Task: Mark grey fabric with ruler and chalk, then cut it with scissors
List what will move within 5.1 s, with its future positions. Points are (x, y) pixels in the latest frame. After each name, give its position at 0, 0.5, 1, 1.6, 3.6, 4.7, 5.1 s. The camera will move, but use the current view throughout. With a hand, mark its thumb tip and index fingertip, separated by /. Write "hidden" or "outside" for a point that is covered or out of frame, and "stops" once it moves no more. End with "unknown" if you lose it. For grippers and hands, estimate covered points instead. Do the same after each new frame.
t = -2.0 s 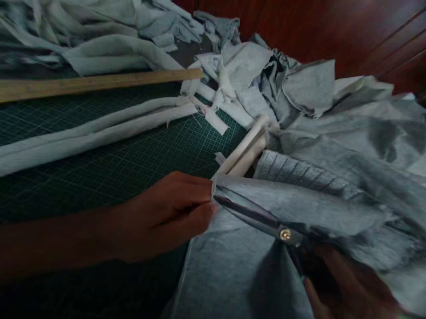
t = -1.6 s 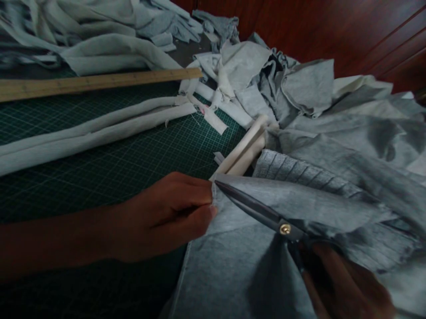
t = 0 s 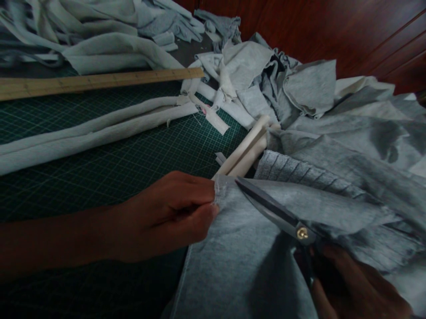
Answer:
black-handled tailor scissors: (302, 233) (288, 240) (287, 240) (290, 241) (287, 243) (290, 242) (285, 242)
large grey fabric panel: (250, 248) (249, 252) (249, 256) (248, 256) hidden (250, 260) (249, 257)

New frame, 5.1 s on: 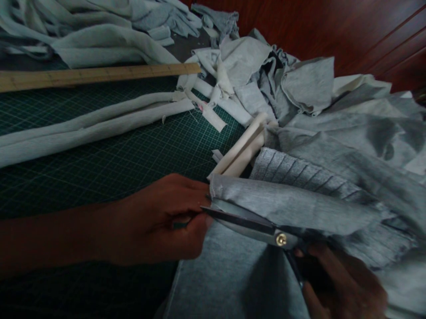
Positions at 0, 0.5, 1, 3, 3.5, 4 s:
black-handled tailor scissors: (281, 239) (294, 226) (373, 167) hidden hidden hidden
large grey fabric panel: (243, 255) (252, 271) hidden hidden hidden hidden
left hand: (208, 216)/(190, 245) (209, 210)/(175, 233) (216, 182)/(198, 194) unknown
right hand: (309, 269)/(298, 259) (309, 260)/(302, 247) (374, 226)/(374, 203) unknown

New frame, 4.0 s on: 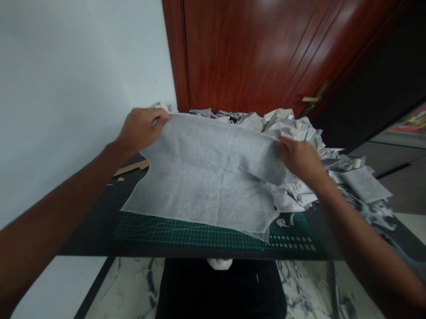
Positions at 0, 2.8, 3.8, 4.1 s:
large grey fabric panel: (210, 175) (172, 143) stops
square grey fabric piece: hidden (249, 207) (208, 185) (193, 191)
left hand: (169, 115)/(165, 121) (239, 220)/(238, 222) (205, 157)/(199, 163) (166, 170)/(164, 173)
right hand: (275, 146)/(271, 148) (274, 237)/(265, 231) (212, 221)/(218, 193) (217, 224)/(215, 204)

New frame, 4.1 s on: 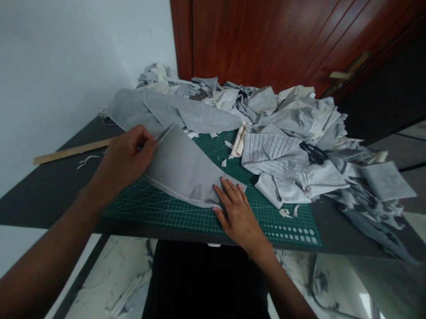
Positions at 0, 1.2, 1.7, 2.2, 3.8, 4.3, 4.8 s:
square grey fabric piece: (188, 171) (264, 70) (200, 186) (198, 210) (208, 189) stops
short wooden ruler: (75, 151) (75, 151) (75, 151) (75, 151) hidden (204, 173) (216, 176)
crumpled pale grey fabric scraps: (300, 184) (300, 184) (300, 184) (300, 184) (300, 184) (299, 175) (317, 121)
left hand: (156, 143)/(153, 146) (146, 18)/(157, 39) (148, 99)/(148, 120) unknown
right hand: (213, 209)/(213, 188) (396, 58)/(344, 101) (269, 124)/(264, 128) (234, 181)/(232, 183) (288, 192)/(278, 195) (292, 182)/(299, 188) (372, 79)/(374, 101)

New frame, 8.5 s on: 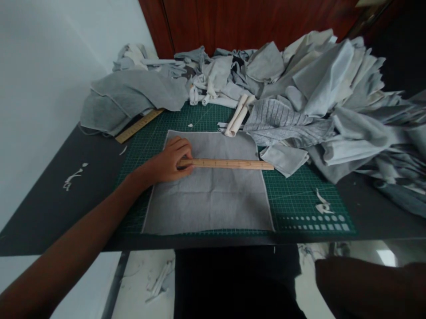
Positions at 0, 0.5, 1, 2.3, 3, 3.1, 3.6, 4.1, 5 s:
square grey fabric piece: (210, 184) (210, 184) (210, 184) (210, 184) (210, 184) (210, 184) (210, 184) (207, 185) (212, 197)
short wooden ruler: (218, 164) (219, 164) (220, 162) (219, 167) (214, 165) (215, 166) (218, 167) (214, 166) (216, 203)
pink tailor's chalk: hidden hidden hidden (202, 167) (214, 168) (218, 167) (238, 166) (244, 156) (253, 200)
left hand: (192, 166)/(189, 162) (194, 166)/(191, 164) (196, 166)/(197, 163) (194, 168)/(194, 167) (193, 169)/(194, 168) (194, 168)/(195, 168) (193, 168)/(197, 167) (192, 169)/(198, 161) (189, 212)/(189, 200)

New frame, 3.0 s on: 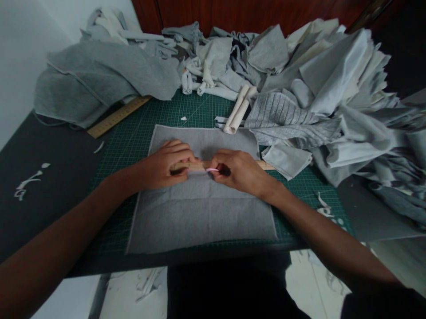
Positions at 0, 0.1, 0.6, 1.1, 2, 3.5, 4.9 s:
square grey fabric piece: (203, 189) (203, 189) (203, 189) (204, 190) (210, 204) (208, 191) (203, 185)
short wooden ruler: (210, 165) (211, 165) (215, 166) (215, 166) (220, 213) (217, 214) (209, 217)
pink tailor's chalk: (212, 170) (217, 169) (239, 169) (247, 158) (256, 207) (258, 217) (204, 207)
left hand: (188, 171)/(189, 170) (188, 171)/(190, 170) (188, 170)/(192, 169) (186, 171)/(194, 161) (184, 224)/(183, 209) (184, 219)/(181, 197) (192, 221)/(190, 211)
right hand: (213, 172)/(212, 174) (217, 173)/(216, 174) (239, 173)/(240, 174) (245, 160)/(244, 162) (255, 207)/(252, 207) (260, 217)/(254, 217) (202, 209)/(200, 213)

